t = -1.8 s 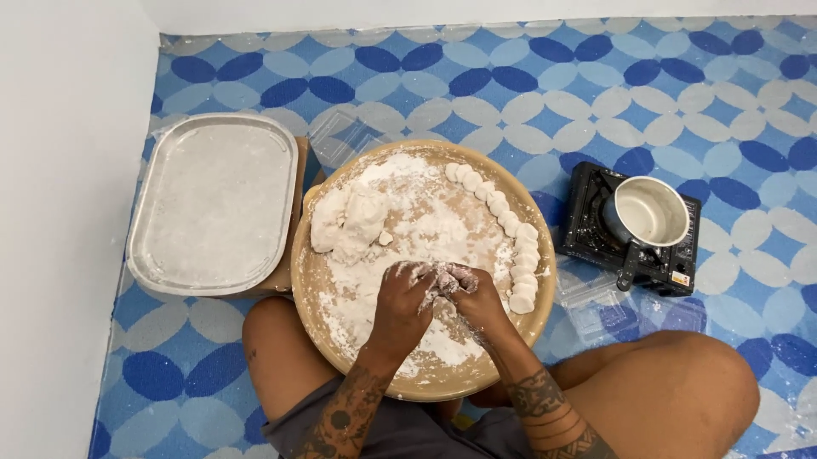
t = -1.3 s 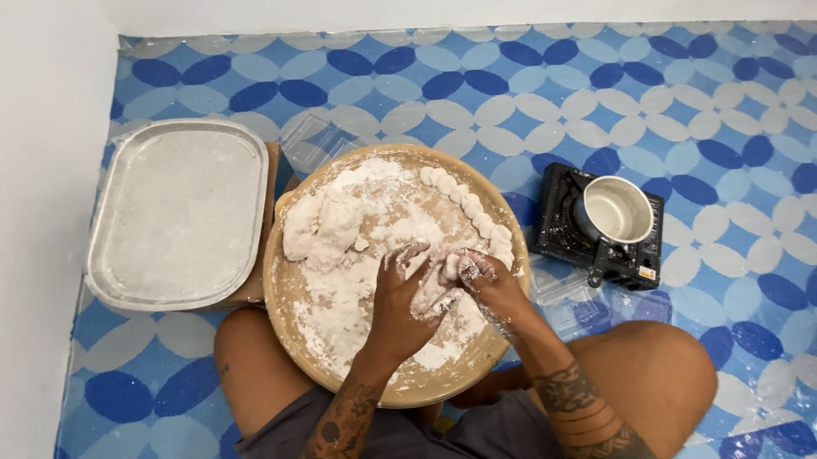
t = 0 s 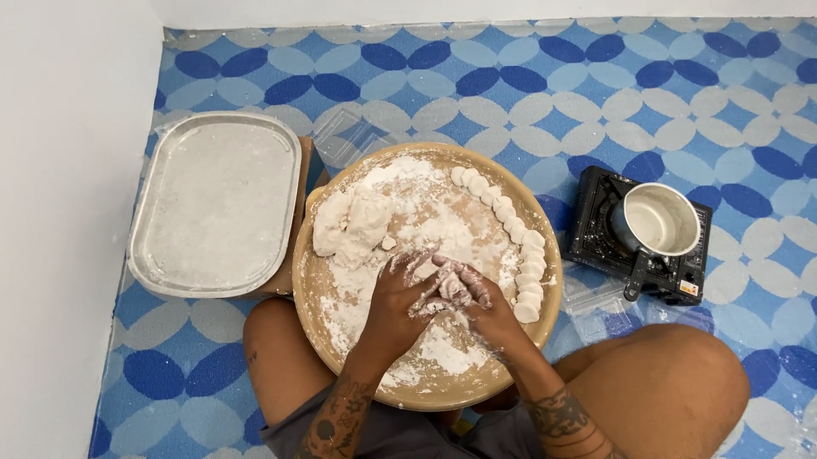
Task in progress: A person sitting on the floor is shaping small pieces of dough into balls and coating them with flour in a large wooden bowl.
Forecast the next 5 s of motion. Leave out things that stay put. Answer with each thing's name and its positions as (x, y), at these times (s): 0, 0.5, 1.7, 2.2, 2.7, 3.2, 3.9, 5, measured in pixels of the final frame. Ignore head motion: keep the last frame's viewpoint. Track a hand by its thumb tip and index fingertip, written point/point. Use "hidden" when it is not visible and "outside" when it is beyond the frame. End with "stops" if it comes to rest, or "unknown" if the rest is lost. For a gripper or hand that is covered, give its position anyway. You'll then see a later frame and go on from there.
left hand: (445, 305)/(439, 283) (443, 300)/(427, 279) (422, 306)/(428, 298) (419, 301)/(412, 288) (427, 305)/(434, 294) (428, 298)/(427, 291) (429, 294)/(427, 285) (433, 290)/(438, 284)
right hand: (460, 290)/(448, 275) (446, 292)/(443, 270) (448, 298)/(434, 276) (462, 287)/(449, 272) (457, 294)/(442, 283) (463, 290)/(455, 258) (461, 298)/(457, 272) (447, 302)/(439, 276)

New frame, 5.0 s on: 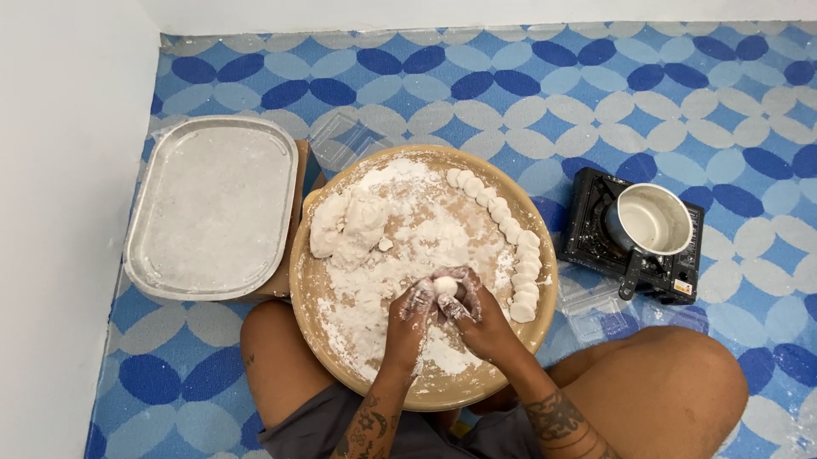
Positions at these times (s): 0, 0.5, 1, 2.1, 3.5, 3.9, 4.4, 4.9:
left hand: (433, 289)/(438, 284) (433, 304)/(435, 294) (428, 305)/(429, 300) (420, 305)/(420, 286) (437, 303)/(422, 289) (433, 298)/(437, 296) (432, 294)/(428, 283) (436, 303)/(417, 286)
right hand: (446, 301)/(438, 275) (458, 296)/(443, 303) (453, 298)/(444, 288) (460, 310)/(446, 288) (458, 294)/(446, 288) (452, 300)/(442, 279) (452, 289)/(448, 257) (457, 294)/(444, 284)

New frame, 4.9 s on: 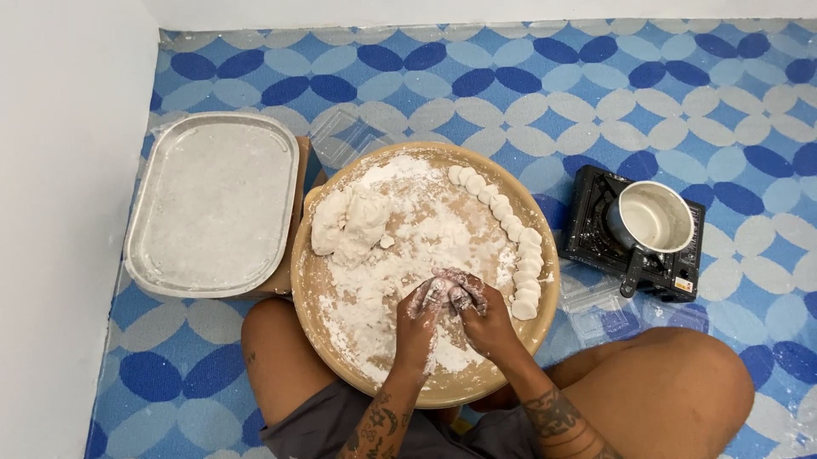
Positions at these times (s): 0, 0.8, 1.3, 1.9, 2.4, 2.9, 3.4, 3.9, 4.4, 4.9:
small white dough ball: (443, 287) (443, 288) (448, 283) (446, 281) (455, 292) (495, 285) (526, 301) (523, 309) (519, 318) (519, 318)
left hand: (437, 301)/(418, 284) (429, 310)/(419, 287) (434, 297)/(432, 282) (441, 298)/(431, 285) (432, 306)/(425, 291) (479, 296)/(483, 285) (506, 311)/(507, 304) (478, 315)/(482, 289) (386, 254)/(384, 246) (336, 269)/(328, 256)
right hand: (458, 292)/(445, 283) (459, 296)/(449, 300) (452, 291)/(448, 264) (465, 283)/(452, 271) (470, 293)/(456, 278) (501, 289)/(498, 276) (534, 311)/(538, 301) (517, 312)/(515, 291) (441, 310)/(437, 295) (419, 308)/(413, 294)

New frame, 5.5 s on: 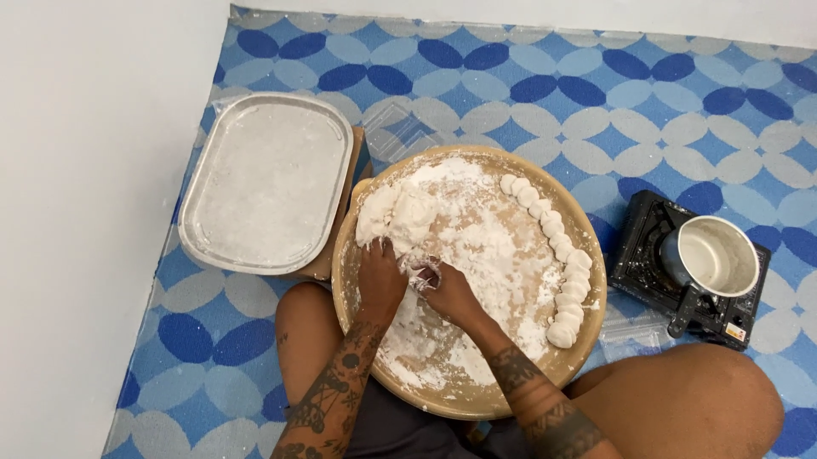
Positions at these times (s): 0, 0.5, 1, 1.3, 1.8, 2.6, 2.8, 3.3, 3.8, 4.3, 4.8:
small lump of dough: hidden hidden hidden (391, 274) (445, 281) (485, 303) (484, 308) (485, 295) stops
left hand: (409, 264)/(387, 243) (398, 258)/(387, 244) (401, 263)/(395, 249) (410, 276)/(400, 263) (446, 284)/(441, 274) (483, 312)/(480, 305) (478, 318)/(473, 313) (385, 234)/(392, 219) (385, 225)/(391, 221) (392, 241)/(395, 222) (477, 303)/(469, 295)
right hand: (416, 288)/(416, 273) (409, 292)/(408, 281) (421, 298)/(416, 283) (435, 277)/(429, 270) (457, 297)/(457, 277) (490, 306)/(486, 295) (491, 307)/(487, 298) (488, 309)/(493, 288) (487, 298)/(482, 282) (484, 297)/(485, 278) (492, 297)/(489, 284)

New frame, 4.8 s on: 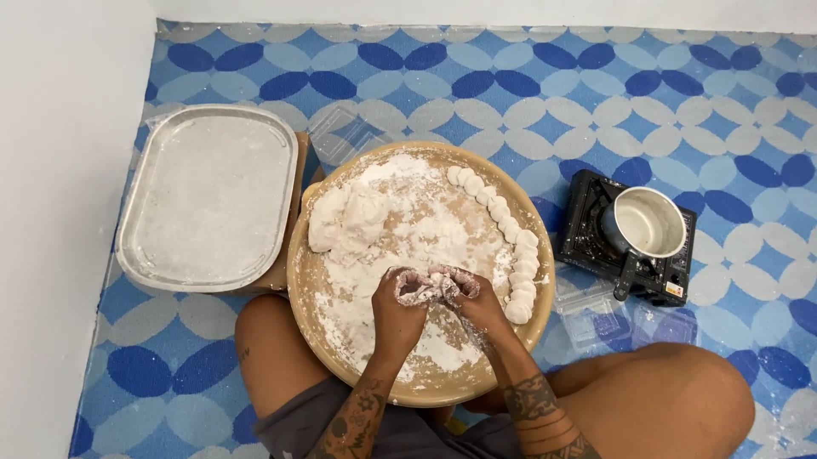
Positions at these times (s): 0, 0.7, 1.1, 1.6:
left hand: (433, 290)/(424, 283) (430, 300)/(426, 274) (442, 298)/(436, 282) (435, 301)/(429, 266)
right hand: (450, 284)/(446, 272) (458, 284)/(450, 271) (468, 280)/(456, 270) (459, 301)/(453, 264)

